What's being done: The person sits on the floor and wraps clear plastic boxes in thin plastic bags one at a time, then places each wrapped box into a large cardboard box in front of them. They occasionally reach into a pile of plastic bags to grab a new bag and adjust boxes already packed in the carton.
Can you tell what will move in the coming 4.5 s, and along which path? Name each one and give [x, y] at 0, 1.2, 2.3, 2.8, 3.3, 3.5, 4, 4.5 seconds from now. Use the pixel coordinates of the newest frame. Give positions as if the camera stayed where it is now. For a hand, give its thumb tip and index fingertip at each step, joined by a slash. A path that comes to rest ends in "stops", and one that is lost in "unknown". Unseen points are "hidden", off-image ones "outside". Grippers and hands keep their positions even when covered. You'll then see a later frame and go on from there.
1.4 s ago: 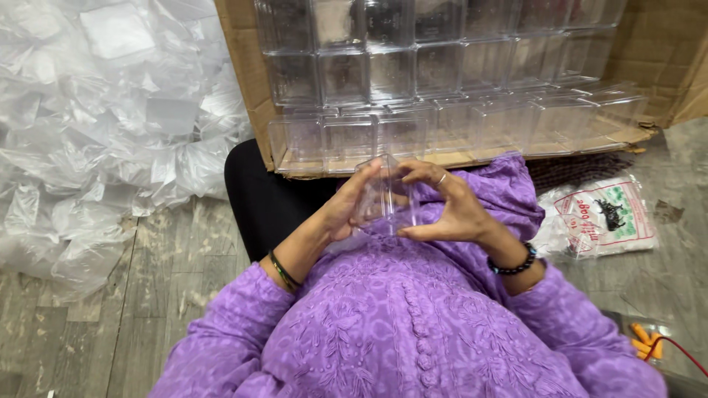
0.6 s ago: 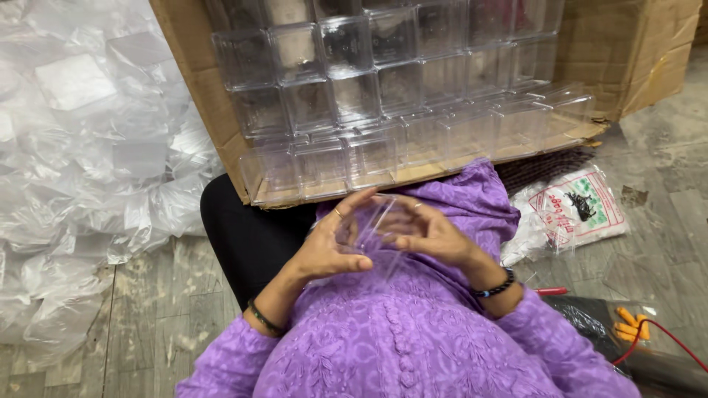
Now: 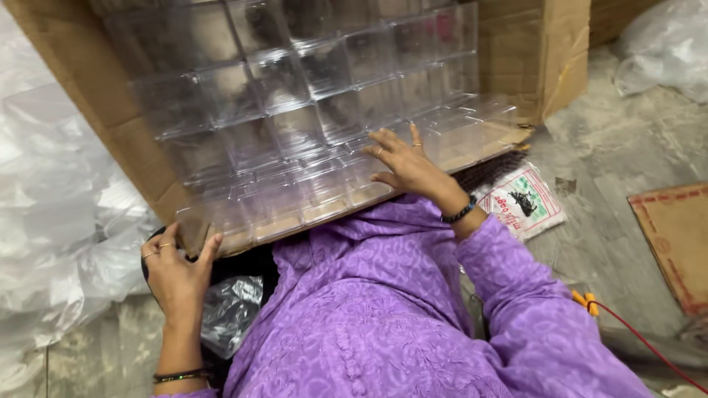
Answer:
clear plastic box: [201, 229] [220, 228] hidden [218, 225] [218, 225] [218, 225] [241, 217] [236, 230]
thin clear plastic bag: [232, 313] [232, 313] [282, 258] [263, 251] [266, 280] [273, 286] [248, 212] [297, 335]
left hand: [220, 239]/[176, 228] [230, 244]/[206, 245] [243, 212]/[250, 212] [258, 231]/[258, 225] [247, 275]/[261, 276] [207, 309]/[223, 312] [210, 203]/[216, 195] [227, 359]/[233, 358]
right hand: [374, 180]/[366, 147] [514, 103]/[516, 102] [281, 237]/[274, 228] [285, 222]/[280, 222] [293, 239]/[295, 244] [302, 248]/[302, 246] [264, 191]/[268, 181] [324, 294]/[324, 287]

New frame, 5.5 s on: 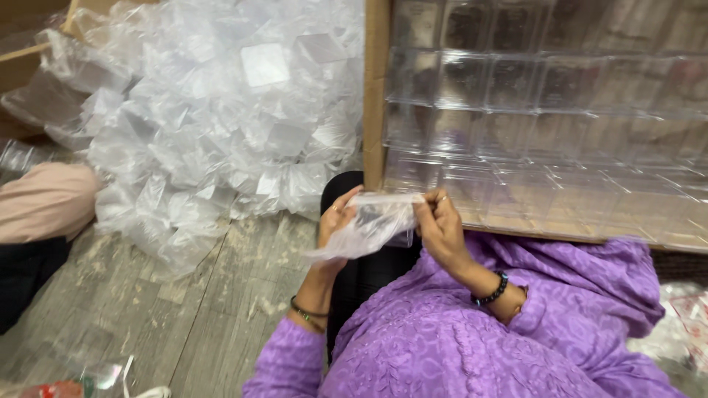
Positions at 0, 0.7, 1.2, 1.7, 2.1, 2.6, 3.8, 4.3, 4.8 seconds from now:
clear plastic box: [387, 221] [380, 242] [406, 214] [387, 231] [387, 229] [368, 247] [357, 257] [360, 274] [375, 258]
thin clear plastic bag: [371, 227] [380, 242] [406, 180] [396, 221] [398, 221] [375, 242] [360, 261] [358, 274] [374, 257]
left hand: [353, 208]/[359, 192] [349, 235]/[347, 239] [412, 252]/[413, 231] [393, 231]/[378, 197] [393, 238]/[380, 201] [373, 264]/[350, 218] [323, 238]/[362, 220] [330, 250]/[372, 229] [349, 228]/[386, 223]
right hand: [416, 204]/[418, 205] [399, 253]/[393, 222] [424, 178]/[407, 177] [404, 248]/[400, 196] [408, 248]/[408, 202] [387, 275]/[391, 229] [375, 288]/[373, 238] [375, 309]/[377, 262] [384, 302]/[366, 241]

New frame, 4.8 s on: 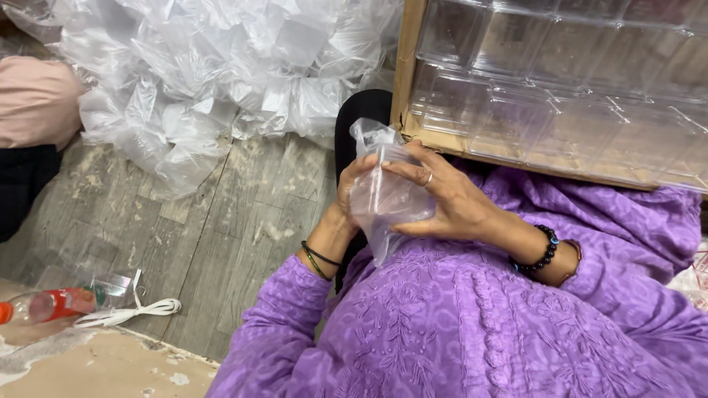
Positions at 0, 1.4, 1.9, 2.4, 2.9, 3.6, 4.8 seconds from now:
clear plastic box: [389, 191] outside outside outside outside outside hidden
thin clear plastic bag: [386, 190] outside outside outside outside outside hidden
pile of bagged plastic boxes: [221, 72] [220, 6] [222, 1] [220, 3] outside outside [365, 114]
left hand: [366, 156]/[407, 154] [314, 70]/[324, 75] [317, 33]/[303, 76] [315, 14]/[321, 38] [359, 120]/[372, 135] [347, 67]/[354, 67] [499, 177]/[506, 163]
right hand: [400, 236]/[388, 170] [412, 199]/[420, 156] [425, 205]/[435, 170] [421, 207]/[427, 179] [415, 202]/[420, 182] [422, 201]/[425, 182] [623, 284]/[664, 291]

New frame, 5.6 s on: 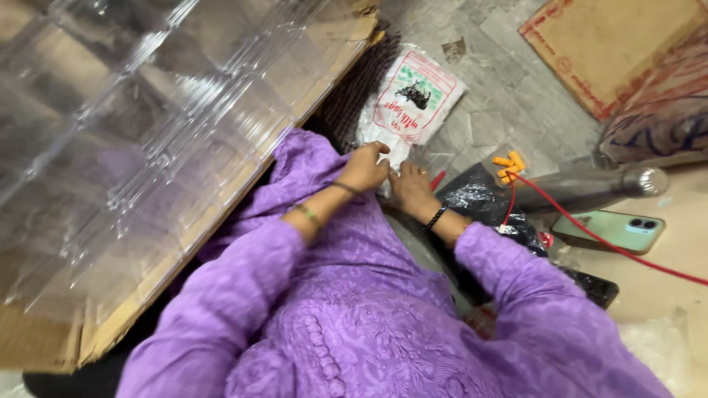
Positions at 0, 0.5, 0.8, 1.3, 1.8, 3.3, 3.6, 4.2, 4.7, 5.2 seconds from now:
stack of white plastic bags: [389, 155] [386, 165] [383, 156] [388, 153] [390, 147] [359, 156] [331, 166] [240, 258] [241, 265] [254, 323]
left hand: [384, 162]/[380, 151] [375, 174]/[369, 168] [379, 152]/[371, 162] [383, 156]/[381, 148] [375, 146]/[371, 141] [277, 148]/[327, 143] [266, 172]/[284, 165] [153, 288]/[132, 268] [216, 284]/[217, 298] [241, 347]/[232, 357]
right hand: [386, 201]/[392, 167] [390, 188]/[402, 170] [378, 176]/[382, 168] [393, 161]/[392, 162] [410, 148]/[410, 150] [412, 122]/[405, 114] [377, 130]/[370, 119] [280, 226]/[279, 224] [263, 232]/[245, 238] [278, 313]/[283, 291]

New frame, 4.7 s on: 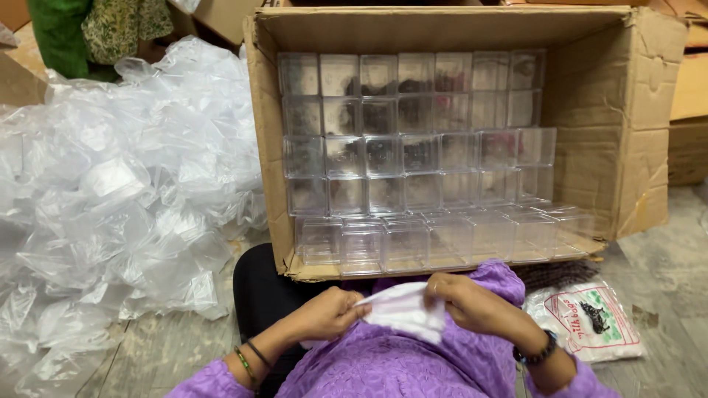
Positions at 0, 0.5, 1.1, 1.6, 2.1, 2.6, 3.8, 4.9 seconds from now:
stack of white plastic bags: [403, 310] [390, 353] [355, 277] [393, 268] [357, 288] [344, 252] [364, 239] [376, 281]
left hand: [369, 307]/[354, 317] [370, 360]/[349, 362] [362, 287]/[373, 282] [308, 244]/[329, 234] [279, 218]/[307, 234] [329, 221]/[342, 225] [337, 201]/[354, 197] [371, 250]/[376, 250]
right hand: [439, 303]/[428, 295] [403, 365]/[418, 353] [393, 297]/[390, 316] [416, 293]/[410, 311] [387, 310]/[386, 329] [388, 267]/[376, 271] [415, 258]/[413, 254] [393, 252]/[391, 265]

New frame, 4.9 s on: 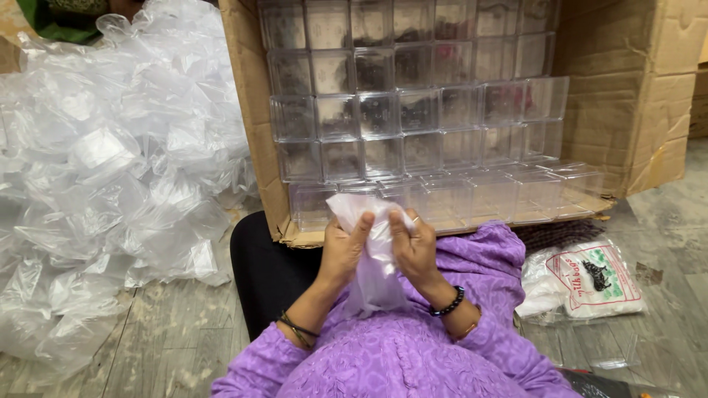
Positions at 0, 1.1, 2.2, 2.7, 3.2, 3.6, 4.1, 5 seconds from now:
stack of white plastic bags: [373, 245] [360, 266] [332, 255] [336, 276] [315, 293] [298, 308] [307, 279] [321, 233]
clear plastic box: [360, 193] [360, 193] [360, 193] [355, 257] [314, 280] [251, 244] hidden hidden
thin clear plastic bag: hidden [373, 262] [357, 238] [356, 262] [336, 266] [276, 241] hidden hidden
clear plastic box: [407, 201] [407, 201] [407, 201] [407, 201] hidden hidden hidden [492, 278]
left hand: [367, 214]/[373, 214] [368, 249]/[368, 241] [331, 209]/[337, 211] [334, 231]/[339, 238] [323, 261]/[348, 258] [252, 255]/[273, 255] [170, 186]/[168, 187] [390, 211]/[377, 208]
right hand: [390, 216]/[389, 229] [392, 244]/[387, 249] [385, 213]/[384, 211] [384, 227]/[383, 236] [352, 223]/[352, 227] [322, 258]/[326, 253] [413, 255]/[418, 252] [495, 273]/[500, 263]

